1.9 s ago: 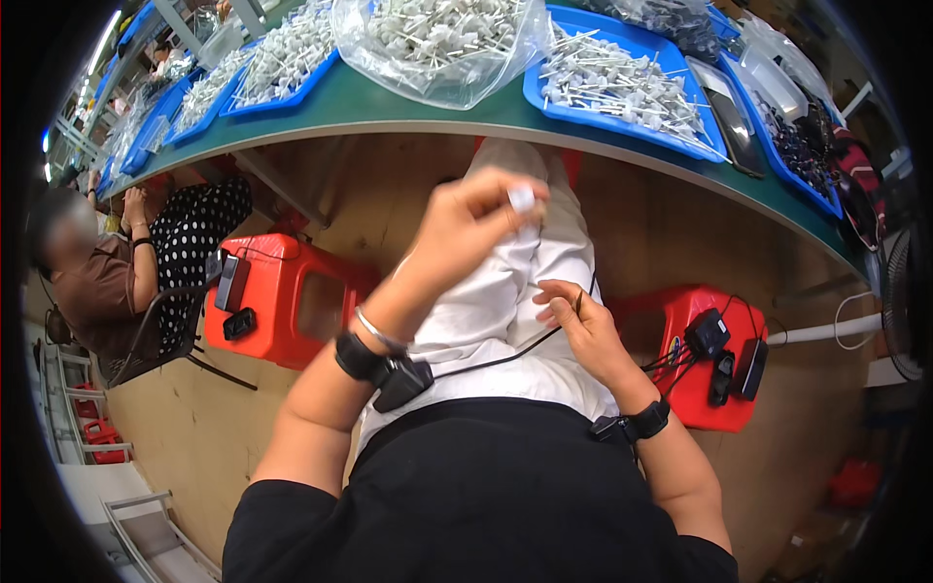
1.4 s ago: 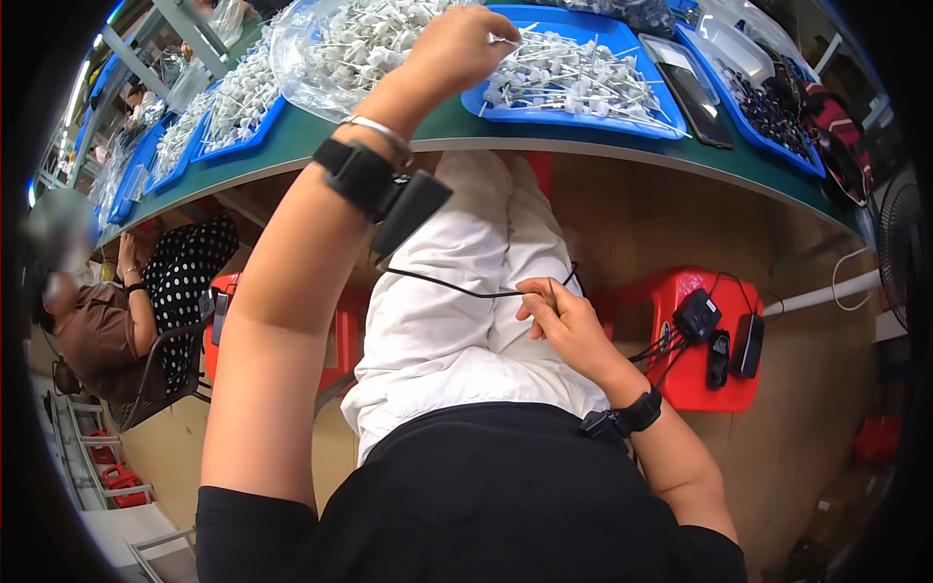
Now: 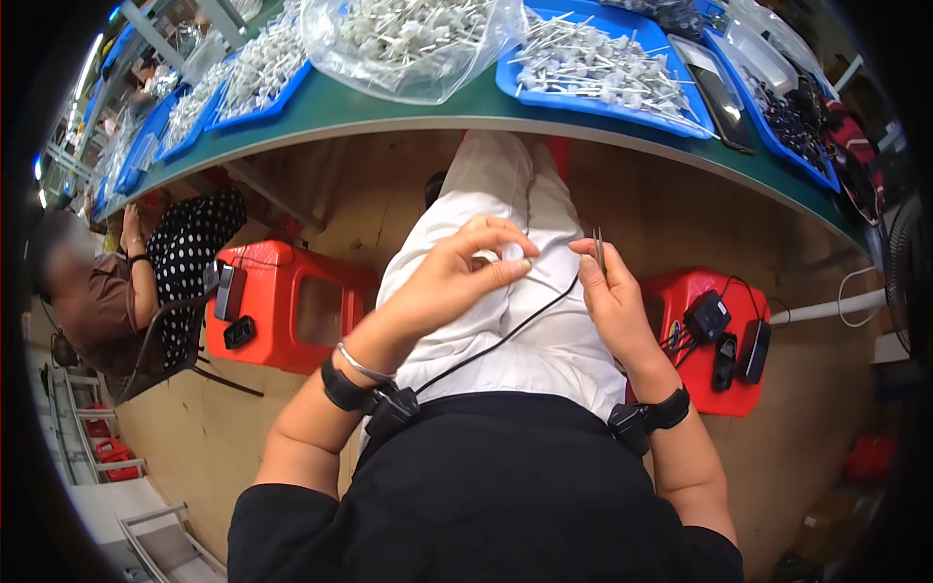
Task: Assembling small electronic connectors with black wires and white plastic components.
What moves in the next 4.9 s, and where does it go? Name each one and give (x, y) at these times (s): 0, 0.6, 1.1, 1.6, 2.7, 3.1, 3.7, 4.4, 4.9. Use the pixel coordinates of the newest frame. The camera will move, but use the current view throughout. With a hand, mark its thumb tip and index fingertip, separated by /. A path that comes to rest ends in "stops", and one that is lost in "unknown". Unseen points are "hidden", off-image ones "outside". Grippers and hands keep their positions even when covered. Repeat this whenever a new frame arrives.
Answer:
white plastic stemmed component: (512, 254) (520, 311) (510, 292) (513, 286) (519, 273) (521, 283) stops
metal tweezers: (599, 251) (548, 292) (551, 287) (531, 297) (543, 283) (541, 287) stops
left hand: (520, 266)/(534, 251) (526, 324)/(532, 278) (520, 306)/(524, 293) (512, 295)/(519, 286) (522, 282)/(531, 272) (522, 290)/(532, 278) stops
right hand: (582, 259)/(573, 254) (539, 306)/(536, 297) (542, 299)/(540, 287) (535, 308)/(531, 289) (555, 291)/(552, 276) (552, 298)/(554, 290) (552, 299)/(555, 297) (549, 305)/(555, 302) (546, 307)/(556, 304)

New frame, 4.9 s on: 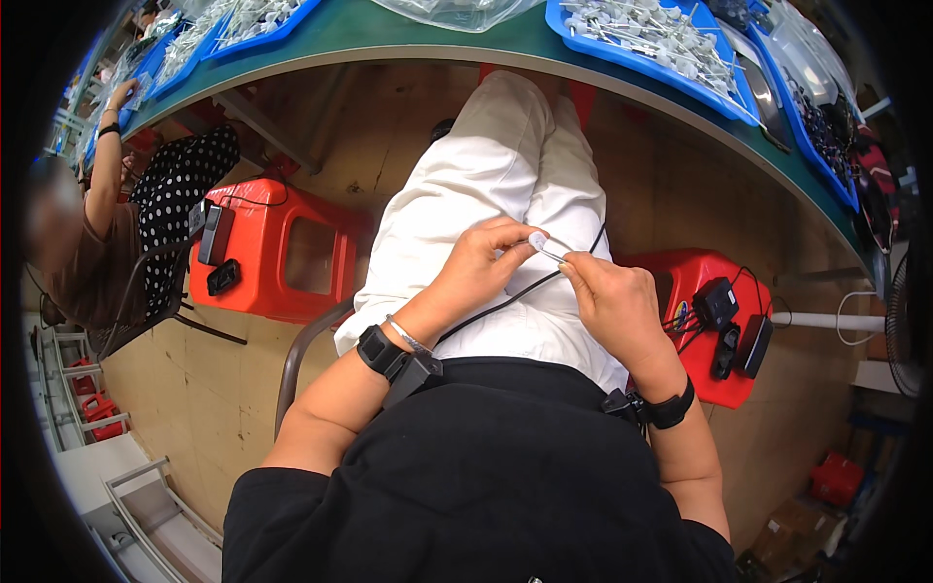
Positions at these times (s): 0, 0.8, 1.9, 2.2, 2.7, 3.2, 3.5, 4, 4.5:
white plastic stemmed component: (536, 239) (538, 242) (539, 244) (540, 252) stops
metal tweezers: (558, 255) (559, 254) (561, 258) (556, 268) stops
left hand: (536, 250)/(545, 237) (536, 250)/(545, 239) (541, 250)/(551, 244) (542, 255)/(550, 249) (541, 259)/(551, 254) stops
right hand: (566, 270)/(576, 268) (569, 267)/(577, 265) (566, 269)/(565, 273) (566, 271)/(557, 284) (561, 273)/(557, 294) stops

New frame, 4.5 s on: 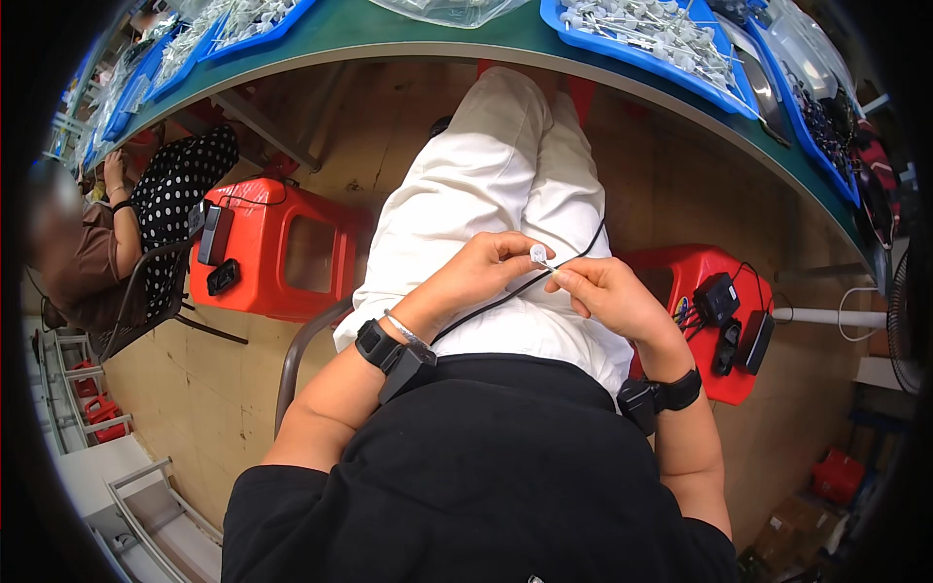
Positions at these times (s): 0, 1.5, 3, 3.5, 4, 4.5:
white plastic stemmed component: (538, 254) (539, 248) (536, 236) (534, 233) (537, 237) (536, 240)
metal tweezers: (554, 270) (551, 265) (556, 247) stops
right hand: (557, 274)/(551, 294) (559, 267)/(545, 291) (558, 260)/(564, 262) (560, 258)/(566, 247) stops

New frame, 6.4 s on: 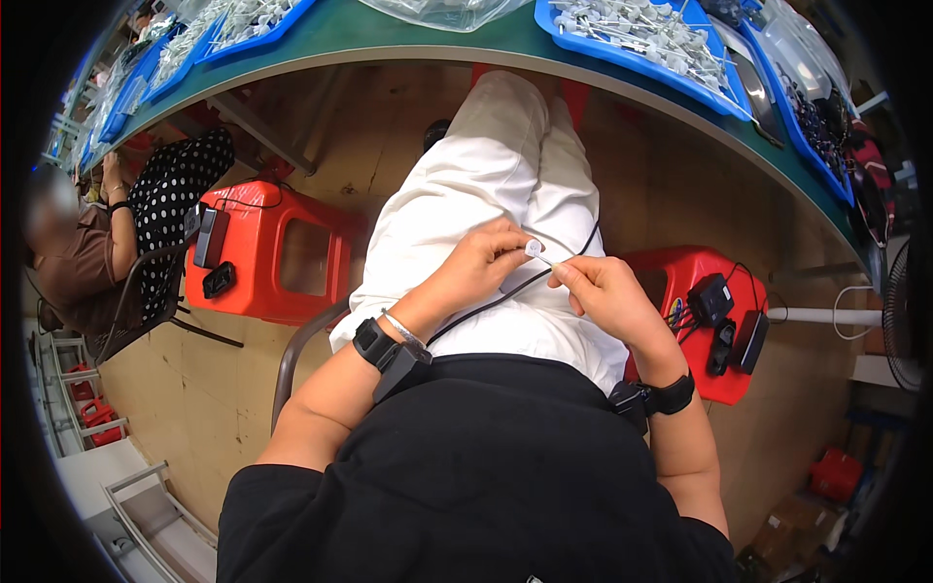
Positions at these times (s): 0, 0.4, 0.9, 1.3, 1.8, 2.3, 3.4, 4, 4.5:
right hand: (557, 269)/(555, 285) (556, 268)/(553, 290) (555, 268)/(550, 297) (556, 267)/(548, 295) (555, 268)/(547, 296) (552, 270)/(547, 290) (552, 267)/(567, 257) stops

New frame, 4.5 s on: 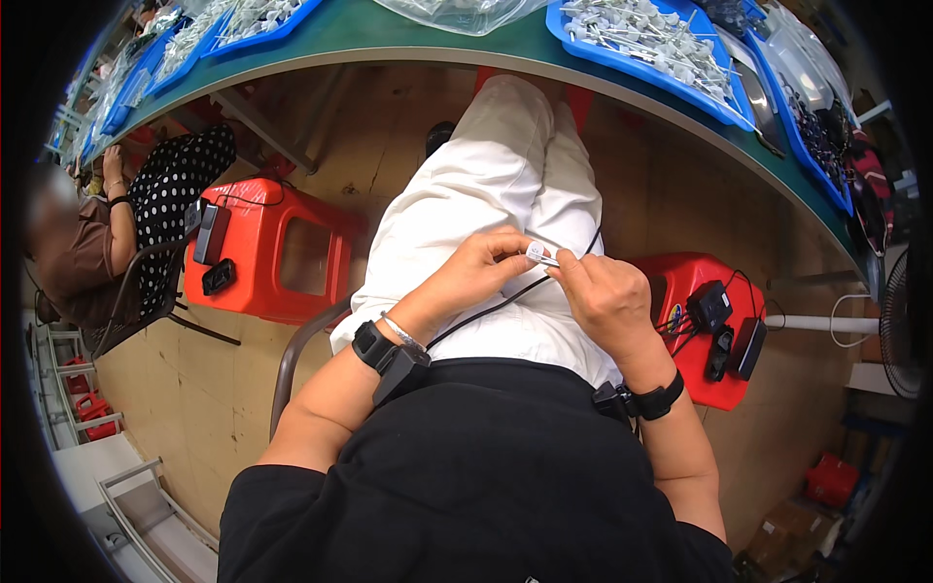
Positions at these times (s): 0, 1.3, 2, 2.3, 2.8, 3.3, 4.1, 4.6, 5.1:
white plastic stemmed component: (535, 251) (546, 251) (559, 263) (566, 273) (544, 248) (536, 252) stops
metal tweezers: (553, 259) (586, 260) (596, 261) (602, 277) (584, 252) (556, 260) stops
left hand: (531, 261)/(541, 260) (556, 266)/(578, 260) (554, 243)/(564, 260) (559, 255)/(570, 269) (549, 262)/(554, 245) (539, 256)/(544, 246) (534, 254)/(539, 248) stops
right hand: (553, 272)/(568, 260) (563, 271)/(553, 255) (566, 271)/(565, 270) (572, 278)/(574, 269) (559, 261)/(555, 240) (558, 275)/(560, 239) (557, 278)/(561, 246) (559, 275)/(566, 246) (564, 275)/(568, 252)

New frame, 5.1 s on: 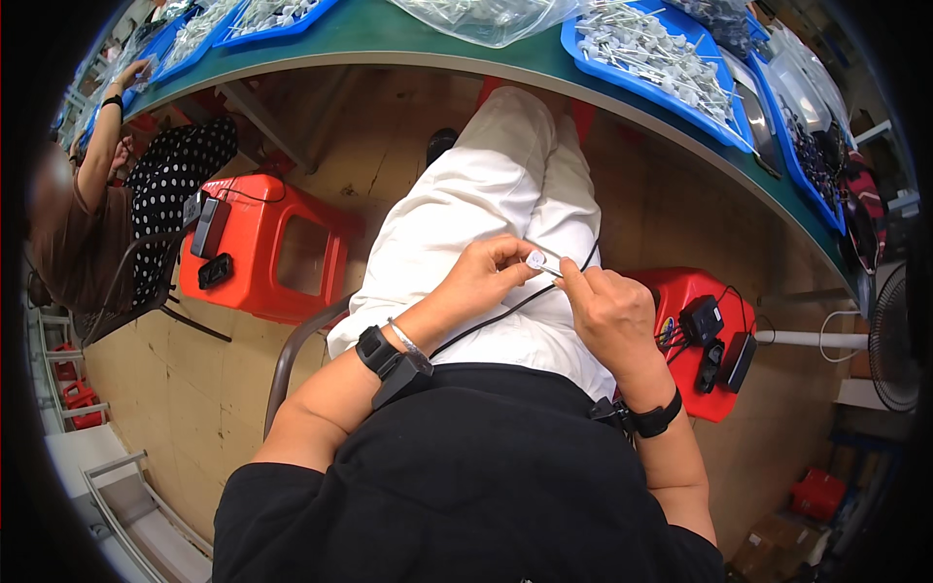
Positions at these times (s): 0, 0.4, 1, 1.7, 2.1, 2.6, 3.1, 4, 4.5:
white plastic stemmed component: (535, 259) (534, 259) (537, 262) (533, 256) (528, 255) outside outside hidden hidden
metal tweezers: (554, 268) (554, 269) (553, 269) (558, 266) (564, 255) (567, 252) (568, 243) (555, 254) (573, 258)
left hand: (535, 267)/(540, 263) (536, 266)/(541, 263) (536, 267)/(541, 262) (537, 261)/(542, 255) (535, 259)/(538, 252) (617, 11)/(616, 3) outside (610, 47)/(611, 46) outside
right hand: (563, 284)/(568, 262) (562, 286)/(571, 263) (555, 286)/(566, 261) (558, 283)/(567, 256) (571, 268)/(576, 249) (572, 265)/(569, 252) (573, 261)/(571, 246) (562, 269)/(562, 255) (571, 268)/(565, 256)

